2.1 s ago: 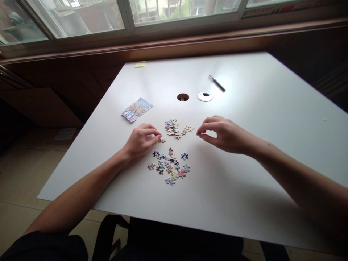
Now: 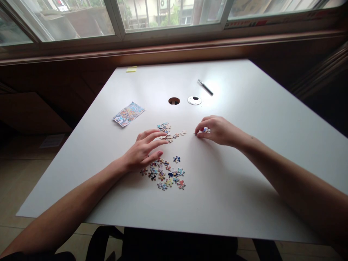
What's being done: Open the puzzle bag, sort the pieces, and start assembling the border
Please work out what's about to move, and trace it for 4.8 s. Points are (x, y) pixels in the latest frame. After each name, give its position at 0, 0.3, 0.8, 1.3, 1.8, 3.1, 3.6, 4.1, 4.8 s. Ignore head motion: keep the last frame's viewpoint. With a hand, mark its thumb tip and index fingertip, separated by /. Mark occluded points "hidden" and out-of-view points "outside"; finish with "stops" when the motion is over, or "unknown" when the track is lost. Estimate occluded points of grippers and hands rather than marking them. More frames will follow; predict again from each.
orange patterned puzzle piece: (183, 133) (183, 133) (188, 150) (188, 149) (188, 149) hidden hidden (185, 158) (186, 161)
left hand: (162, 152)/(169, 144) (162, 152)/(168, 144) (162, 151)/(168, 145) (160, 149)/(167, 146) (160, 149)/(166, 147) (160, 147)/(165, 147) (163, 149)/(172, 145) (159, 143)/(161, 136) (156, 140)/(155, 133)
right hand: (199, 134)/(197, 135) (198, 128)/(193, 129) (188, 144)/(186, 147) (194, 147)/(194, 148) (194, 140)/(191, 143) (185, 141)/(180, 142) (188, 144)/(185, 146) (187, 158)/(185, 159) (185, 146)/(182, 148)

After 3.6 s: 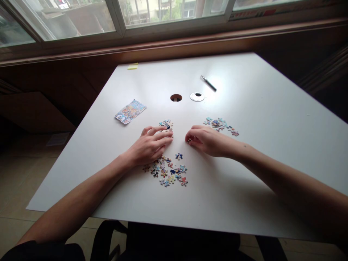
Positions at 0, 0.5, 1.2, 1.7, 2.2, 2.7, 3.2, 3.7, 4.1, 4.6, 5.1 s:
pale green puzzle piece: hidden hidden (158, 135) (166, 146) (178, 145) hidden hidden hidden hidden hidden hidden
light blue puzzle piece: hidden hidden hidden hidden hidden hidden (154, 136) (158, 147) (161, 155) stops
turquoise puzzle piece: hidden hidden hidden hidden hidden hidden hidden hidden (156, 135) (159, 144) (171, 143)
left hand: (165, 146)/(174, 142) (160, 140)/(163, 134) (158, 137)/(157, 131) (163, 143)/(165, 143) (160, 149)/(173, 144) (155, 140)/(160, 135) (152, 134)/(151, 131) (158, 142)/(158, 142) (154, 138)/(154, 136) (157, 142)/(156, 144) (154, 147)/(168, 140)
right hand: (190, 141)/(187, 143) (189, 155)/(187, 156) (187, 143)/(184, 145) (187, 143)/(184, 145) (187, 145)/(178, 143) (200, 124)/(204, 126) (188, 137)/(187, 136) (188, 137)/(187, 136) (189, 137)/(187, 135) (189, 137)/(187, 136) (183, 150)/(173, 144)

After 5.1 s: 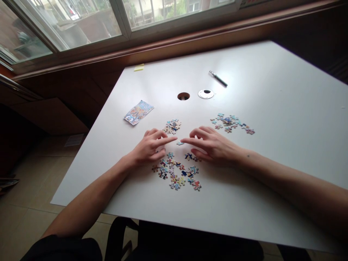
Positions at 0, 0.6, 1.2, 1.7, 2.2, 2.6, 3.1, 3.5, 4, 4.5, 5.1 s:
blue-gray puzzle piece: hidden (158, 134) (170, 144) (198, 130) hidden hidden hidden hidden hidden hidden hidden
navy and cream puzzle piece: hidden hidden hidden hidden hidden hidden (165, 137) (166, 142) (189, 135) hidden hidden
aqua puzzle piece: hidden hidden hidden hidden hidden hidden hidden hidden (158, 137) (156, 137) (169, 145)
left hand: (163, 147)/(176, 140) (156, 134)/(157, 134) (161, 144)/(165, 146) (162, 142)/(169, 135) (162, 142)/(169, 139) (161, 136)/(166, 136) (164, 135)/(166, 133) (160, 140)/(165, 144) (150, 132)/(156, 132) (156, 134)/(157, 135) (158, 143)/(165, 146)
right hand: (192, 150)/(182, 144) (212, 122)/(215, 123) (199, 134)/(198, 134) (200, 132)/(201, 134) (207, 126)/(208, 125) (203, 130)/(203, 131) (202, 130)/(201, 132) (202, 130)/(202, 132) (196, 141)/(192, 140) (211, 123)/(214, 122) (208, 125)/(211, 125)

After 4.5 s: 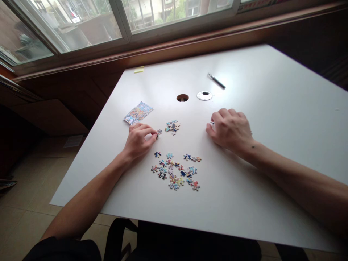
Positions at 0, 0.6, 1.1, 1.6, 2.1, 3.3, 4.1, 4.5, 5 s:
aqua puzzle piece: (156, 137) (168, 145) (172, 150) stops
sky blue puzzle piece: hidden hidden hidden hidden hidden hidden (167, 130) (177, 141) (201, 126)
left hand: (156, 134)/(156, 136) (157, 143)/(165, 146) (152, 147)/(156, 144) (157, 138)/(160, 130) (157, 137)/(157, 136) (162, 153)/(174, 152) (160, 140)/(166, 135) (164, 144)/(170, 145) (164, 147)/(174, 142)
right hand: (210, 123)/(213, 123) (207, 126)/(210, 126) (207, 127)/(209, 126) (207, 128)/(208, 127) (206, 128)/(207, 127) (210, 123)/(212, 128) (209, 123)/(212, 125) (200, 132)/(197, 130) (204, 127)/(207, 132)

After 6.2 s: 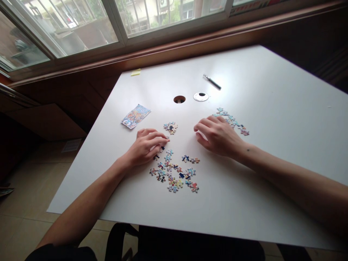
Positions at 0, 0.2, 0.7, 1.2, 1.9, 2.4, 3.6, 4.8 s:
left hand: (160, 146)/(169, 144) (160, 146)/(172, 138) (165, 150)/(174, 141) (162, 146)/(168, 144) (168, 145)/(174, 137) (162, 137)/(166, 137) stops
right hand: (198, 133)/(197, 134) (191, 148)/(181, 142) (204, 126)/(205, 130) (199, 133)/(196, 134) (190, 146)/(184, 141) (189, 151)/(175, 142) (191, 146)/(184, 147) (202, 126)/(201, 128)

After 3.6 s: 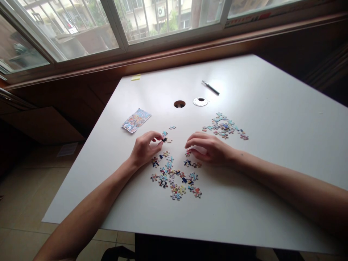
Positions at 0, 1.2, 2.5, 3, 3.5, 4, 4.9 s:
left hand: (163, 143)/(164, 140) (163, 141)/(165, 140) (180, 159)/(183, 153) (157, 139)/(161, 138) (168, 142)/(171, 139) (167, 150)/(175, 147) (162, 140)/(163, 141)
right hand: (193, 150)/(186, 151) (203, 130)/(201, 132) (184, 161)/(183, 152) (210, 131)/(208, 135) (200, 135)/(199, 138) (197, 142)/(187, 144) (209, 129)/(202, 130)

